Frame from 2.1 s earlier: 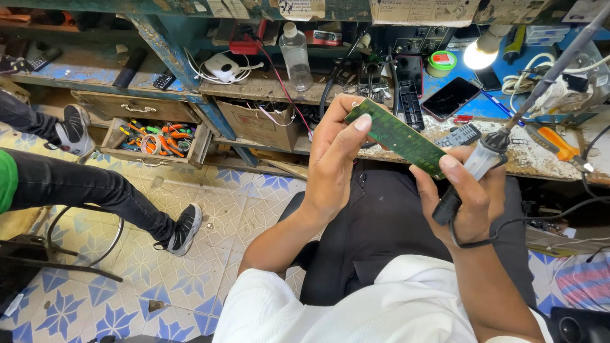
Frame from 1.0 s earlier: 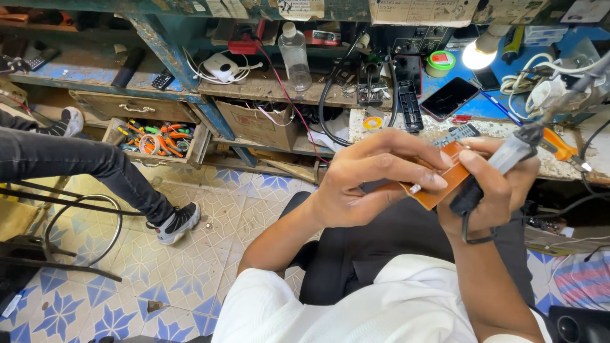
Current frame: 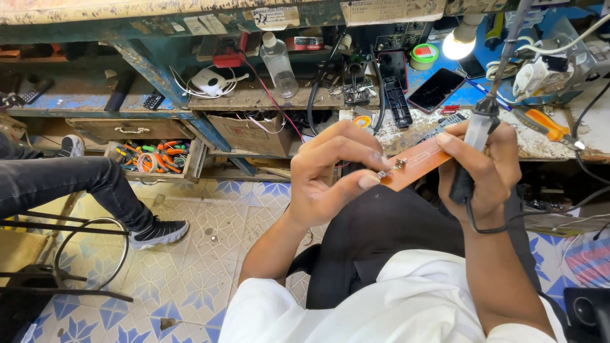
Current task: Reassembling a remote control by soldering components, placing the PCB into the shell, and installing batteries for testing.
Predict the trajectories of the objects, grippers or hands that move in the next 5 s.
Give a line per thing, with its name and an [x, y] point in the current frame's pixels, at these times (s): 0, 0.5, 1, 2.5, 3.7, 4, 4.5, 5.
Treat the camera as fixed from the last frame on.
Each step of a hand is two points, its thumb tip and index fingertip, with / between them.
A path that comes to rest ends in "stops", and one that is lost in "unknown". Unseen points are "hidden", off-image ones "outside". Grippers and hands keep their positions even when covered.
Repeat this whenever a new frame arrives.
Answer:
green and orange circuit board: [419, 162] [401, 144] [410, 145] [401, 148] [391, 149] [392, 150] [400, 154] [369, 156]
soldering iron: [487, 107] [484, 102] [484, 103] [471, 123] [457, 133] [459, 136] [469, 136] [466, 162]
left hand: [373, 175]/[383, 164] [344, 126]/[355, 133] [351, 122]/[359, 136] [345, 120]/[360, 123] [358, 128]/[362, 112] [357, 129]/[363, 107] [359, 145]/[369, 112] [307, 132]/[333, 114]
right hand: [436, 140]/[443, 132] [448, 155]/[454, 133] [458, 157]/[468, 141] [413, 180]/[443, 158] [394, 179]/[427, 165] [395, 180]/[429, 165] [407, 187]/[442, 168] [429, 225]/[447, 199]

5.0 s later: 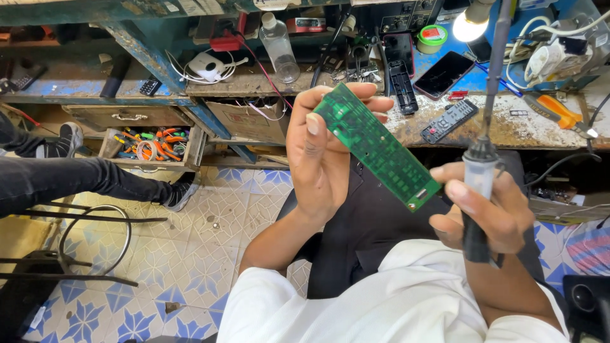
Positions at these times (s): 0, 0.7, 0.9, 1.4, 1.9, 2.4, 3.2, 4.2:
green and orange circuit board: [377, 146] [348, 153] [349, 152] [350, 153] [352, 154] stops
soldering iron: [481, 152] [463, 226] [458, 221] [457, 214] [461, 212] stops
left hand: [312, 120]/[339, 100] [318, 118]/[352, 107] [324, 119]/[353, 106] [327, 121]/[358, 109] [329, 121]/[359, 109] [330, 121]/[357, 108] [335, 123]/[361, 109] [335, 121]/[360, 109]
right hand: [439, 219]/[460, 192] [475, 262]/[482, 247] [478, 261]/[482, 243] [475, 254]/[477, 233] [483, 248]/[476, 224] [489, 253]/[485, 234] [485, 254]/[481, 226] [488, 255]/[486, 229]

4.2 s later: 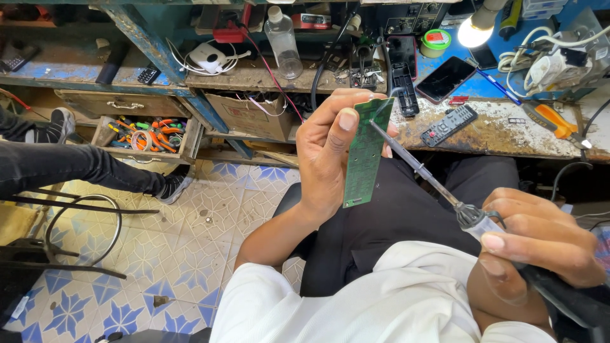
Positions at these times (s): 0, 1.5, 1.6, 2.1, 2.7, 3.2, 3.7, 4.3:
soldering iron: [469, 216] [474, 218] [478, 220] [485, 224] [491, 225] [474, 220] stops
right hand: [493, 256]/[492, 230] [496, 255]/[499, 233] [502, 260]/[505, 242] [507, 269]/[511, 252] [518, 267]/[519, 261] [499, 259]/[501, 241] [496, 260]/[498, 235] [493, 264]/[497, 245]

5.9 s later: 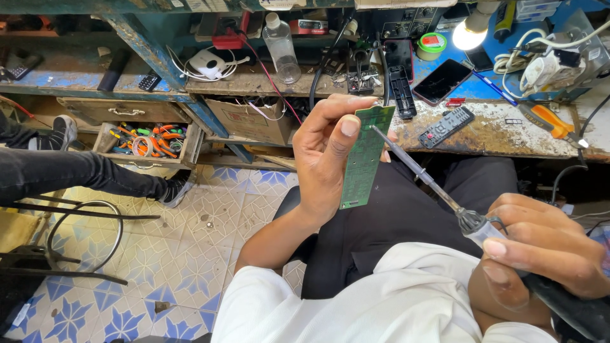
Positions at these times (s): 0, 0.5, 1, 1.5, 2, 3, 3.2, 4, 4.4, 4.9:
green and orange circuit board: [365, 156] [365, 156] [366, 157] [366, 158] [365, 157] [365, 157] [366, 157] [368, 164] [369, 169] [375, 181]
soldering iron: [470, 221] [471, 224] [469, 224] [468, 224] [473, 224] [479, 228] [486, 226] [516, 212] [511, 206] [512, 206]
left hand: [352, 123]/[370, 106] [354, 122]/[370, 106] [357, 124]/[373, 106] [356, 127]/[373, 108] [354, 125]/[373, 107] [353, 125]/[371, 106] [356, 127]/[373, 108] [358, 138]/[375, 116] [360, 139]/[378, 120] [362, 147]/[387, 132]
right hand: [495, 264]/[496, 241] [497, 265]/[495, 244] [494, 265]/[495, 243] [495, 266]/[496, 247] [499, 266]/[500, 246] [502, 272]/[500, 252] [515, 274]/[513, 257] [564, 261]/[552, 247] [564, 213]/[549, 258] [571, 217]/[561, 260]

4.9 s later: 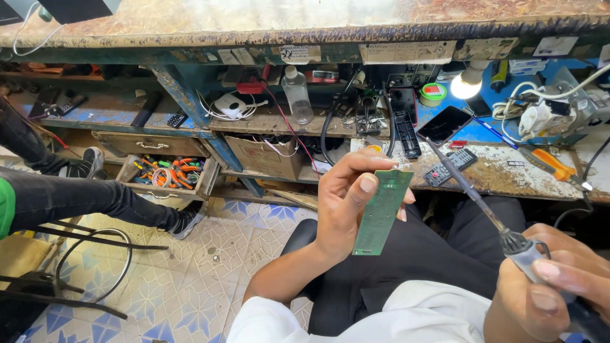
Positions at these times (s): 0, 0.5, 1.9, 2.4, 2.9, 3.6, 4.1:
green and orange circuit board: [381, 212] [378, 209] [372, 190] [368, 173] [375, 165] [431, 195] [411, 141]
left hand: [370, 181]/[391, 170] [366, 164]/[383, 166] [359, 161]/[370, 151] [349, 141]/[362, 134] [355, 136]/[373, 125] [432, 179]/[415, 156] [404, 166]/[401, 156]
right hand: [573, 256]/[570, 300] [553, 279]/[541, 293] outside unknown

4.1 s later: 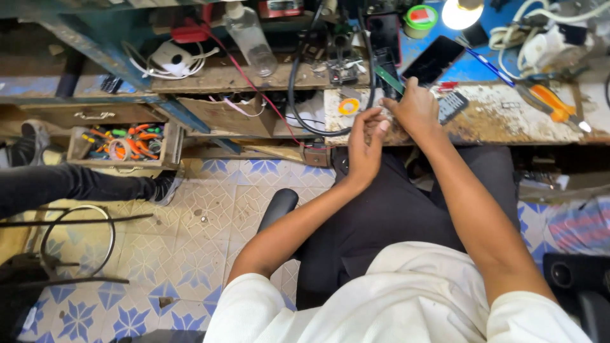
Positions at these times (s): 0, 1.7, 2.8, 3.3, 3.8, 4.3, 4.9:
green and orange circuit board: [393, 83] hidden [528, 222] [520, 228] [510, 226] [511, 231] [511, 235]
black remote control shell: [386, 71] [449, 212] [425, 197] [430, 205] [432, 209] [432, 212] [434, 213]
left hand: [383, 123]/[380, 109] [447, 217]/[450, 237] [421, 179]/[453, 184] [427, 187]/[465, 189] [432, 188]/[468, 193] [432, 192]/[469, 197] [435, 192]/[472, 198]
right hand: [383, 99]/[408, 90] [551, 186]/[521, 175] [524, 240]/[492, 215] [511, 253]/[491, 210] [507, 250]/[483, 204] [510, 257]/[482, 206] [499, 259]/[480, 213]

